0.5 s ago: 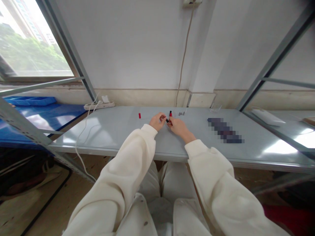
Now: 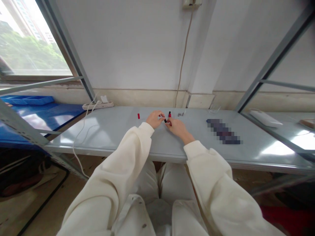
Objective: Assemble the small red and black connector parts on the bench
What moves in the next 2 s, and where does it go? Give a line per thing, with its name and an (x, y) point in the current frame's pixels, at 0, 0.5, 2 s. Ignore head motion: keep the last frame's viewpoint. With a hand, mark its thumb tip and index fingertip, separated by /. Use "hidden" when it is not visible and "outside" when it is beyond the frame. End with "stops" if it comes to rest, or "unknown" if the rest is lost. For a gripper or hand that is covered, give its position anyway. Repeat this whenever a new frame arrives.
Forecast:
small black cap piece: (165, 121) (146, 116) (142, 116)
left hand: (164, 118)/(164, 117) (147, 113)/(146, 113) (142, 114)/(142, 113)

